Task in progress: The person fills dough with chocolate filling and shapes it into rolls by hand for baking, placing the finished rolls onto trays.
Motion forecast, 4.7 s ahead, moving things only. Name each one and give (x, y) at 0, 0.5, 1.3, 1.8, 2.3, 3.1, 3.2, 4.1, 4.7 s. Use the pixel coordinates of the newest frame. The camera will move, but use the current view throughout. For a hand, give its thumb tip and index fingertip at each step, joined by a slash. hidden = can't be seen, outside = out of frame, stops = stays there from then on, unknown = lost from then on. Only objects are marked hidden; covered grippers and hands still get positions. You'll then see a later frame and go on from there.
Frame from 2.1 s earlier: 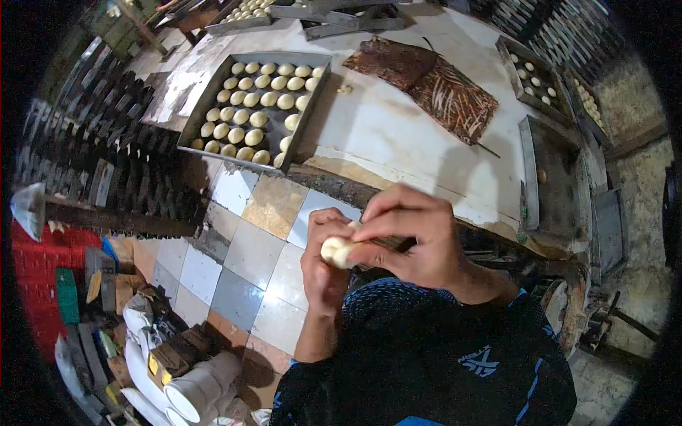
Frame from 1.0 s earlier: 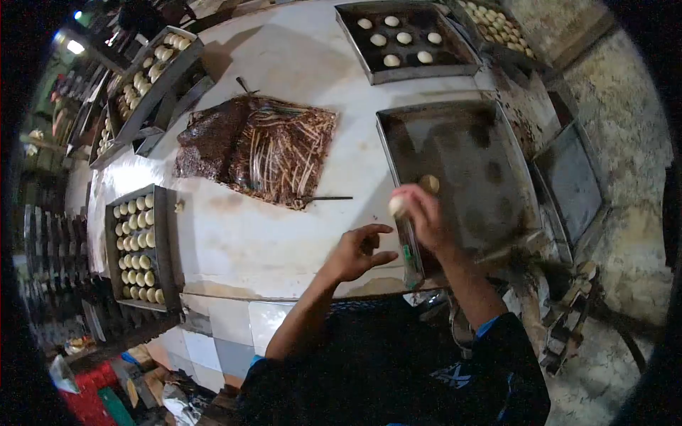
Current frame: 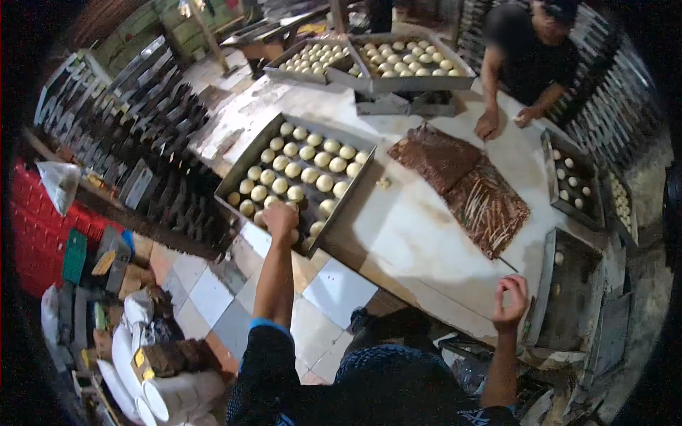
pale dough ball: (290, 208) (506, 290) (403, 324) (432, 270) (431, 243) (477, 224) (475, 222) (341, 343) (487, 330)
metal spoon: (504, 262) (504, 262) (504, 262) (506, 252) (473, 190) (493, 246) (505, 251) stops
left hand: (295, 207)/(285, 210) (502, 310)/(496, 268) (401, 322)/(409, 316) (430, 264)/(434, 252) (425, 237)/(425, 229) (468, 217)/(475, 216) (465, 214)/(472, 212) (365, 350)/(343, 331) (494, 341)/(480, 312)
right hand: (503, 287)/(504, 282) (507, 302)/(510, 277) (419, 305)/(409, 297) (516, 256)/(514, 244) (483, 197)/(477, 187) (504, 253)/(502, 237) (508, 255)/(508, 243) (351, 368)/(360, 342) (490, 348)/(500, 333)

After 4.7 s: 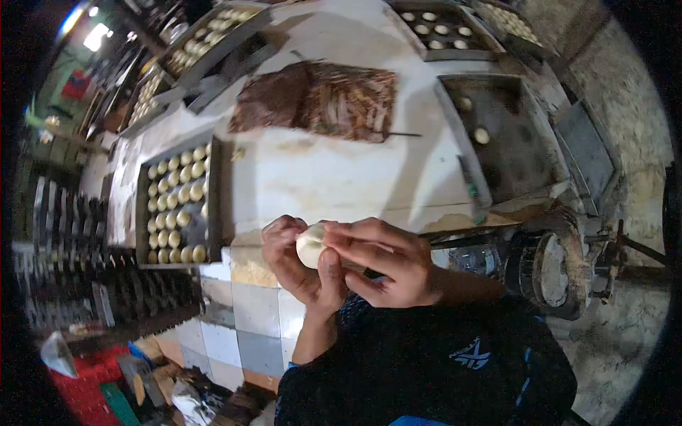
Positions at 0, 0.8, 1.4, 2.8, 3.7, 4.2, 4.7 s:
pale dough ball: (313, 246) (512, 135) hidden (506, 134) stops
pale dough ball: hidden hidden hidden (301, 229) (277, 188) (299, 142) (316, 127)
metal spoon: (396, 134) (396, 134) (396, 134) (396, 134) (324, 101) (336, 133) (397, 138)
left hand: (335, 254)/(290, 230) (492, 174)/(487, 154) (197, 223)/(191, 224) (290, 230)/(306, 226) (262, 188)/(267, 179) (283, 139)/(292, 133) (293, 125)/(305, 115)
right hand: (346, 263)/(331, 242) (515, 126)/(511, 125) (470, 130)/(474, 120) (308, 201)/(303, 202) (328, 103)/(320, 98) (341, 123)/(332, 123) (366, 125)/(361, 115)

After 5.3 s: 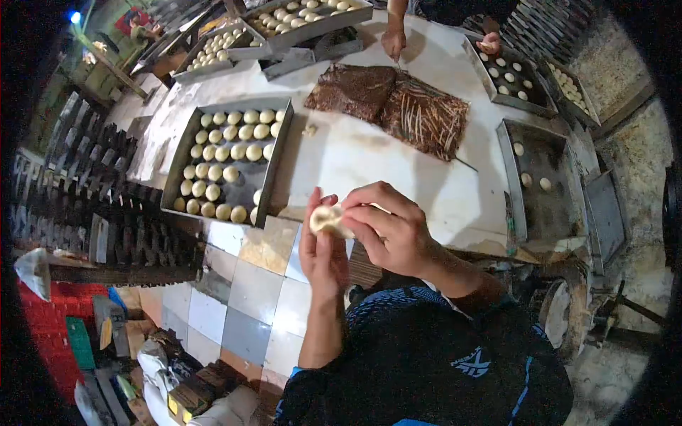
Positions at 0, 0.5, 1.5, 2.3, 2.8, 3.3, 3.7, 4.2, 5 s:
pale dough ball: (328, 220) (383, 258) (517, 227) (526, 216) (530, 210) stops
pale dough ball: (223, 212) (223, 212) hidden hidden (253, 177) (440, 183) (370, 233) (423, 198) (314, 166)
metal spoon: (459, 161) (459, 161) (459, 161) (459, 161) (459, 161) (459, 161) (459, 161) (456, 157) (389, 110)
left hand: (321, 230)/(316, 194) (417, 268)/(394, 226) (526, 235)/(522, 230) (224, 187)/(214, 192) (260, 178)/(248, 173) (458, 188)/(444, 167) (381, 240)/(373, 228) (406, 189)/(423, 189) (295, 157)/(310, 153)
right hand: (347, 217)/(354, 205) (400, 280)/(409, 252) (556, 212)/(554, 202) (510, 179)/(512, 172) (455, 171)/(452, 162) (469, 196)/(462, 166) (376, 219)/(369, 213) (458, 162)/(460, 152) (390, 107)/(388, 108)

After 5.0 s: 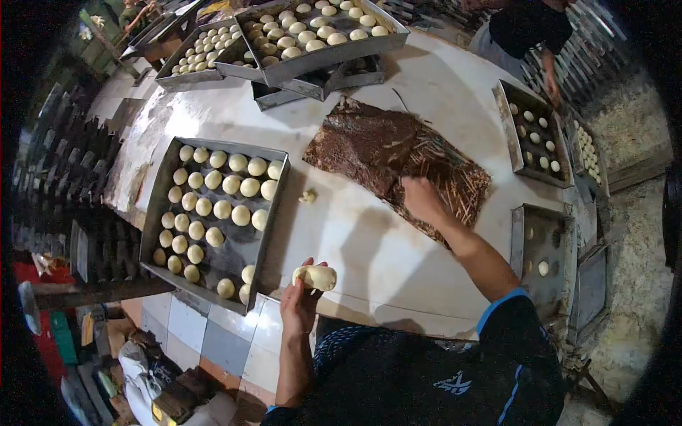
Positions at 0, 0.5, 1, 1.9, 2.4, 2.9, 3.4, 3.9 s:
pale dough ball: (315, 277) (293, 248) (297, 241) (430, 253) (377, 361) (349, 400) (501, 353) (516, 320)
metal spoon: (404, 178) (412, 161) (385, 190) (472, 246) stops
left hand: (296, 278)/(311, 261) (276, 242)/(288, 229) (280, 240)/(290, 226) (440, 262)/(443, 242) (389, 398)/(380, 350) outside/(352, 417) (542, 379)/(534, 337) (538, 325)/(534, 316)
right hand: (409, 188)/(406, 186) (415, 169)/(415, 171) (394, 185)/(392, 188) (467, 260)/(460, 256) (420, 393)/(428, 389) outside (529, 372)/(539, 369) (546, 327)/(550, 317)

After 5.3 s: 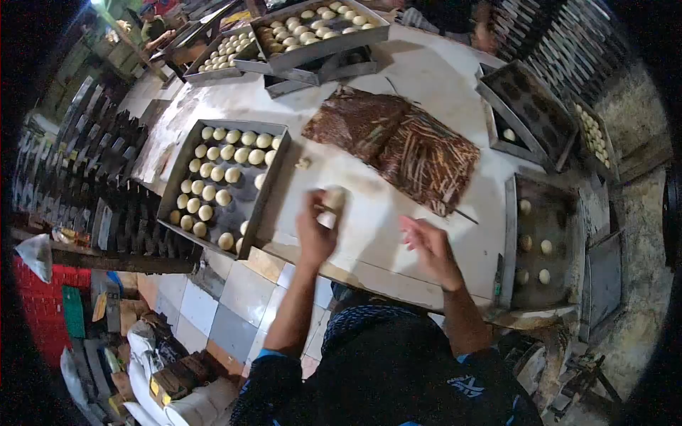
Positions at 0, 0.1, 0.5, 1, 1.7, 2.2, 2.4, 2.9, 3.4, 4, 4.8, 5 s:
pale dough ball: (332, 199) (409, 237) (442, 275) (367, 305) (365, 237) (319, 196) (364, 179) (416, 194) (421, 223) (306, 351) (529, 269) (536, 267)
metal spoon: (460, 213) (460, 213) (460, 213) (460, 213) (413, 183) (379, 177) (382, 186) (465, 215) stops
left hand: (341, 208)/(327, 195) (418, 254)/(402, 204) (454, 287)/(445, 256) (365, 310)/(378, 306) (357, 233)/(358, 220) (310, 193)/(317, 184) (344, 168)/(360, 164) (403, 187)/(411, 179) (420, 246)/(397, 208) (322, 351)/(311, 326) (542, 274)/(538, 271) (534, 274)/(536, 267)
right hand: (407, 232)/(403, 220) (411, 245)/(406, 231) (458, 279)/(455, 257) (378, 291)/(369, 281) (428, 197)/(418, 181) (390, 182)/(385, 186) (398, 193)/(388, 179) (444, 204)/(440, 198) (433, 238)/(442, 233) (314, 371)/(316, 355) (561, 285)/(558, 277) (549, 271)/(552, 261)

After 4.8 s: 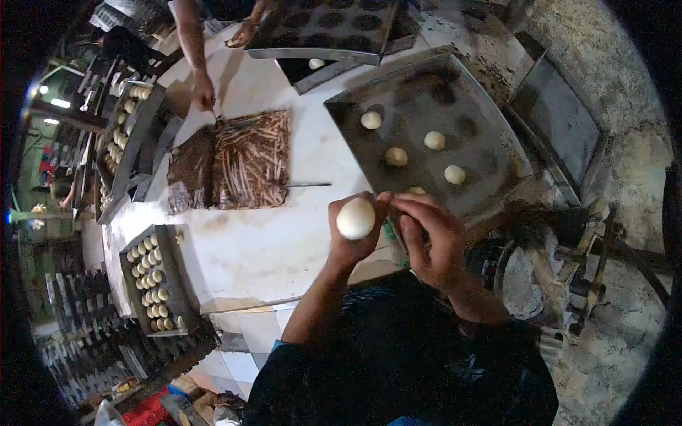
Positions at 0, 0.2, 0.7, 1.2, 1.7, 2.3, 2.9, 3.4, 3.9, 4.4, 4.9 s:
pale dough ball: (356, 218) (379, 202) (397, 106) (403, 103) stops
pale dough ball: hidden hidden hidden (162, 294) (198, 286) (200, 326) (203, 295) (194, 279) (152, 284) (191, 228) (211, 236)
metal spoon: (303, 184) (303, 184) (303, 184) (303, 184) (303, 184) (303, 184) (291, 185) (286, 188) (218, 163) (203, 221) (260, 201)
left hand: (385, 210)/(377, 209) (402, 200)/(401, 189) (270, 250)/(262, 245) (166, 291)/(167, 298) (213, 295)/(172, 275) (205, 326)/(209, 308) (202, 296)/(211, 277) (194, 284)/(196, 272) (154, 289)/(156, 273) (184, 232)/(195, 218) (202, 243)/(214, 228)
right hand: (401, 221)/(393, 209) (381, 205)/(377, 190) (390, 119)/(392, 98) (290, 212)/(296, 201) (217, 286)/(212, 265) (197, 302)/(201, 295) (296, 192)/(289, 183) (294, 197)/(287, 181) (224, 166)/(220, 160) (227, 227)/(209, 221) (234, 232)/(231, 225)

